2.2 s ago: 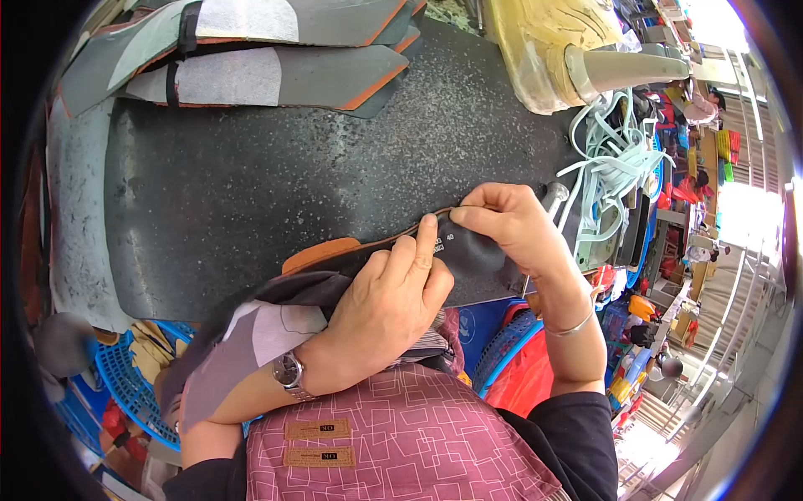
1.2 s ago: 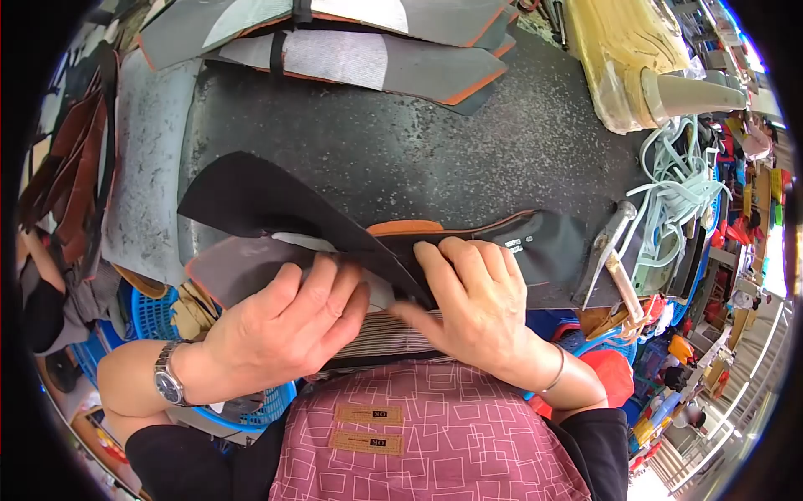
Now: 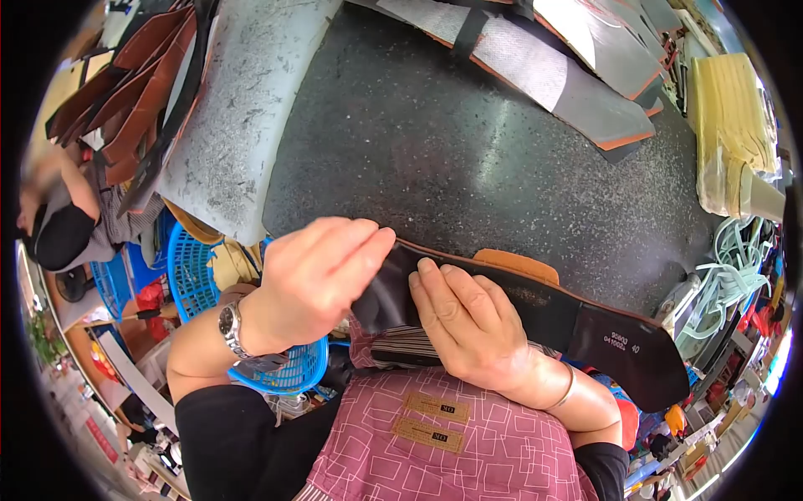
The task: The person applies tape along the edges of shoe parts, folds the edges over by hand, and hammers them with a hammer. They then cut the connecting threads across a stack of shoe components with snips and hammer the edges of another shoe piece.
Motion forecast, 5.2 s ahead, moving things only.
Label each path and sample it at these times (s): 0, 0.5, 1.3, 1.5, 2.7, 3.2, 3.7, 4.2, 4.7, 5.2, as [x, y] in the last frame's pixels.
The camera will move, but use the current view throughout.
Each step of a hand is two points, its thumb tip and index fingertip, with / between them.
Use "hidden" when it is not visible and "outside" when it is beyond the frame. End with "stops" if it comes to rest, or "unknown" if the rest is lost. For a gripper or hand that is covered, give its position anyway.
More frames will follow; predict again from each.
leather shoe upper with black lining: [514, 301] [519, 297] [491, 284] [498, 272] [476, 264] [196, 21] [170, 98] stops
leather shoe upper with black lining: [514, 60] [514, 60] [514, 60] [514, 60] [514, 60] [514, 60] [520, 59] [525, 211] [512, 283] [532, 328]
wooden-handled hammer: [675, 313] [675, 313] [675, 313] [675, 313] [675, 313] [675, 313] [675, 313] [675, 313] [675, 313] [664, 361]
left hand: [363, 266]/[385, 236] [356, 250]/[372, 231] [418, 335]/[448, 276] [448, 330]/[474, 293] [490, 344]/[516, 315] [162, 125]/[161, 54] outside [589, 353]/[596, 313] [595, 316]/[610, 300] [626, 308]/[634, 291]
right hand: [438, 309]/[423, 283] [419, 310]/[404, 287] [511, 334]/[511, 296] [529, 311]/[527, 293] [585, 368]/[583, 338] [627, 340]/[639, 328] [545, 126]/[538, 72] [651, 146]/[637, 108] [663, 343]/[676, 317] [637, 367]/[656, 335]

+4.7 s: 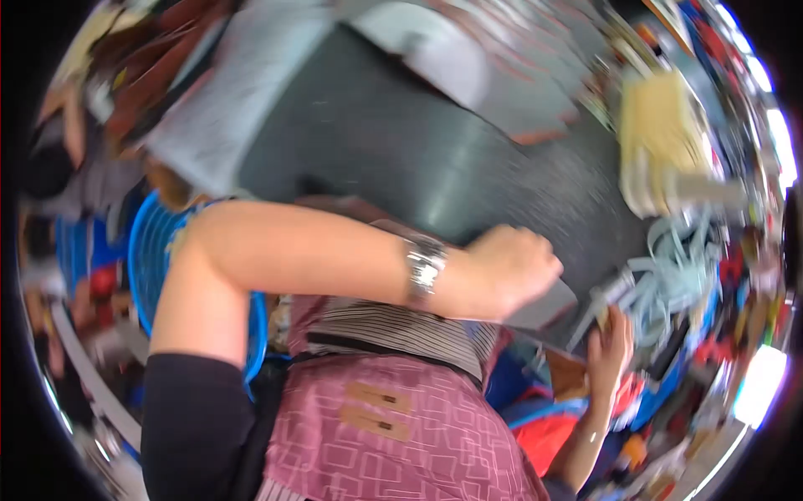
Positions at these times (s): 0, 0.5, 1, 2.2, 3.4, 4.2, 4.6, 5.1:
leather shoe upper with black lining: [439, 269] [469, 305] [476, 309] [474, 293] [453, 302] [528, 305] [514, 306] [516, 300]
wooden-handled hammer: [605, 316] [605, 328] [608, 322] [608, 296] [583, 301] [622, 302] [612, 293] [574, 288]
left hand: [516, 290]/[529, 273] [548, 286]/[555, 271] [544, 280]/[555, 272] [528, 297]/[539, 281] [472, 294]/[487, 283] [531, 288]/[545, 279] [499, 282]/[513, 275] [470, 277]/[480, 269]
right hand: [600, 337]/[610, 310] [569, 350]/[584, 315] [565, 353]/[583, 321] [574, 322]/[589, 309] [542, 328]/[560, 320] [581, 317]/[599, 304] [563, 310]/[585, 299] [530, 307]/[552, 299]

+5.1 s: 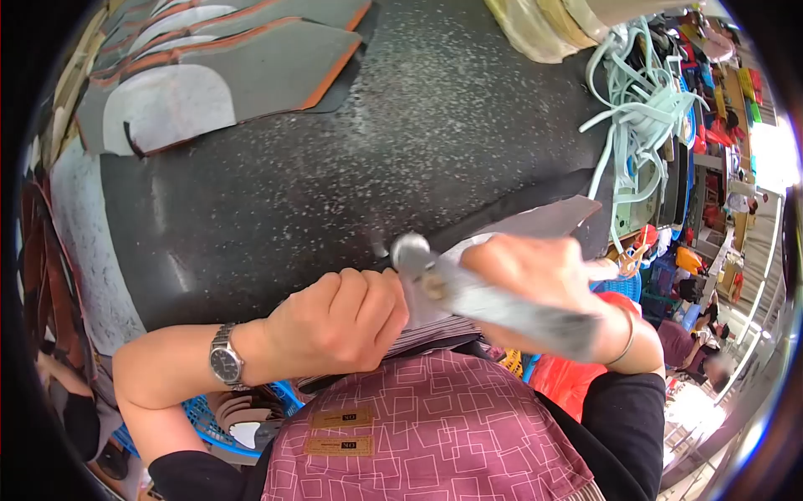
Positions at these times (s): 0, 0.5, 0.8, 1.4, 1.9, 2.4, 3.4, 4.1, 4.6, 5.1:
leather shoe upper with black lining: [452, 269] [404, 284] [392, 287] [379, 287] [370, 286] [369, 289] [318, 96] [350, 249] [364, 249] [389, 237]
wooden-handled hammer: [477, 296] [449, 283] [422, 292] [397, 320] [392, 319] [345, 344] [613, 251] [617, 232] stops
pale blue tape strip: hidden hidden hidden hidden hidden hidden hidden hidden [727, 117] [743, 102]
left hand: [369, 299]/[372, 287] [317, 316]/[310, 312] [298, 324]/[295, 313] [273, 332]/[271, 318] [270, 340]/[268, 317] [277, 348]/[268, 322] [245, 162]/[297, 107] [353, 326]/[384, 303] [386, 346]/[412, 309] [667, 162]/[661, 115]
right hand: [459, 290]/[479, 274] [422, 301]/[420, 283] [393, 313]/[405, 301] [366, 338]/[355, 318] [359, 334]/[341, 313] [321, 336]/[317, 334] [604, 236]/[626, 228] [608, 180]/[608, 160] [745, 106]/[731, 86] unknown

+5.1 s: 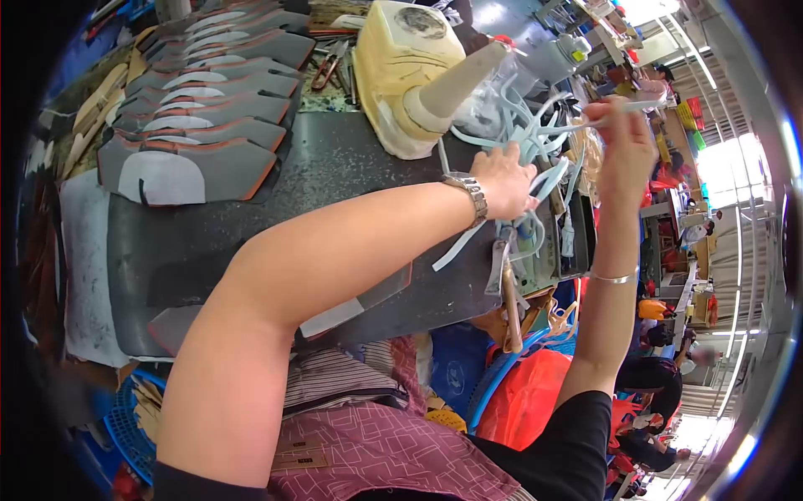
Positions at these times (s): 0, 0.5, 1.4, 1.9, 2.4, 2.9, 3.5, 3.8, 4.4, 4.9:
leather shoe upper with black lining: [295, 288] [295, 288] [297, 296] [303, 295] [301, 306] [300, 309] [286, 307] [283, 312] [273, 305] [299, 320]
pale blue tape strip: [583, 123] [351, 314] [213, 319] [224, 314] [239, 295] [239, 294] [261, 285] [268, 288] [220, 306] [220, 306]
left hand: [533, 210]/[528, 174] [282, 316]/[260, 267] [218, 362]/[218, 341] [227, 355]/[230, 336] [256, 352]/[264, 327] [295, 336]/[299, 306] [310, 333]/[317, 302] [335, 339]/[342, 295] [326, 315]/[327, 248] [331, 331]/[323, 325]
right hand: [616, 102]/[605, 97] [414, 334]/[418, 306] [235, 323]/[239, 319] [242, 330]/[251, 316] [303, 291]/[306, 283] [314, 274]/[315, 261] [357, 274]/[358, 263] [364, 266]/[365, 248] [364, 304]/[352, 279] [367, 307]/[355, 288]

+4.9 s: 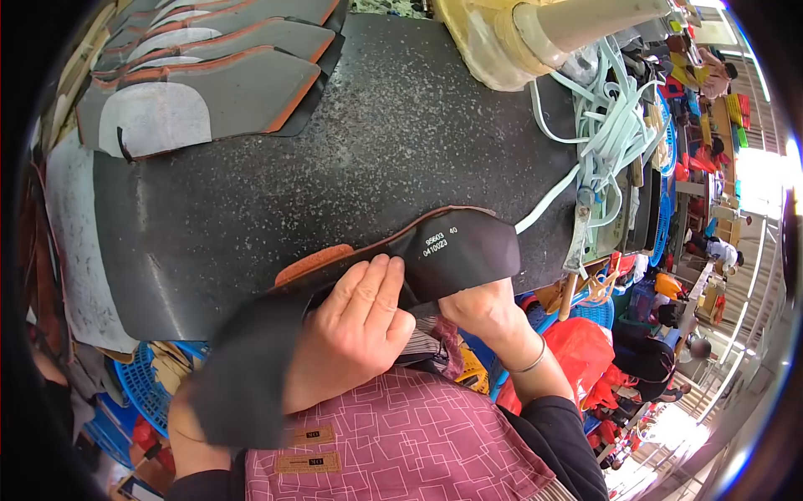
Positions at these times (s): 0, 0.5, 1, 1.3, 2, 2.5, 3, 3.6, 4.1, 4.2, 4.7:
leather shoe upper with black lining: [339, 278] [336, 284] [348, 276] [345, 275] [294, 290] [308, 307] [287, 316] [306, 281] [287, 258] [288, 257] [333, 297]
left hand: [391, 314]/[381, 307] [400, 282]/[422, 239] [431, 285]/[440, 253] [438, 290]/[439, 262] [243, 349]/[255, 316] [244, 352]/[249, 334] [195, 315]/[172, 279] [166, 299]/[165, 271] [158, 288]/[151, 263] [161, 289]/[152, 265] [185, 307]/[191, 275]
right hand: [434, 277]/[422, 253] [490, 238]/[473, 235] [459, 205]/[465, 208] [456, 235]/[451, 219] [357, 317]/[313, 301] [281, 346]/[239, 317] [265, 340]/[225, 316] [234, 350]/[234, 324] [238, 345]/[241, 324] [235, 345]/[239, 323] [258, 335]/[238, 311]

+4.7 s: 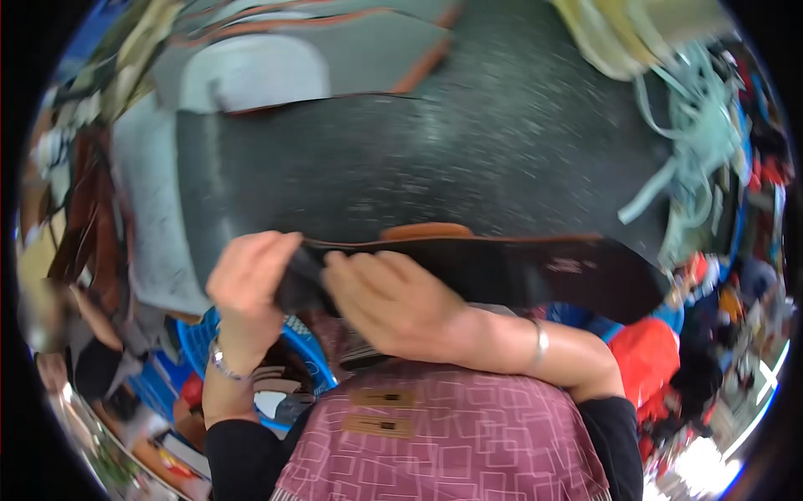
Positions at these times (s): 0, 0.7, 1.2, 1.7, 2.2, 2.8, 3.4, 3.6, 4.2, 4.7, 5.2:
leather shoe upper with black lining: [452, 269] [443, 269] [429, 264] [445, 252] [430, 242] [219, 242] [312, 229] [315, 225] [194, 212] [90, 220] [90, 220]
left hand: [280, 270]/[293, 236] [267, 306]/[268, 288] [363, 338]/[370, 291] [400, 318]/[412, 292] [422, 325]/[411, 316] [179, 306]/[174, 299] [359, 314]/[396, 288] [350, 318]/[391, 301] [149, 262]/[149, 246] [117, 110]/[113, 75] outside/[184, 12]
right hand: [364, 304]/[345, 278] [349, 305]/[320, 276] [437, 302]/[420, 271] [467, 292]/[458, 284] [497, 308]/[482, 285] [397, 304]/[348, 313] [452, 334]/[411, 297] [474, 324]/[430, 303] [477, 324]/[454, 287] [409, 17]/outside outside

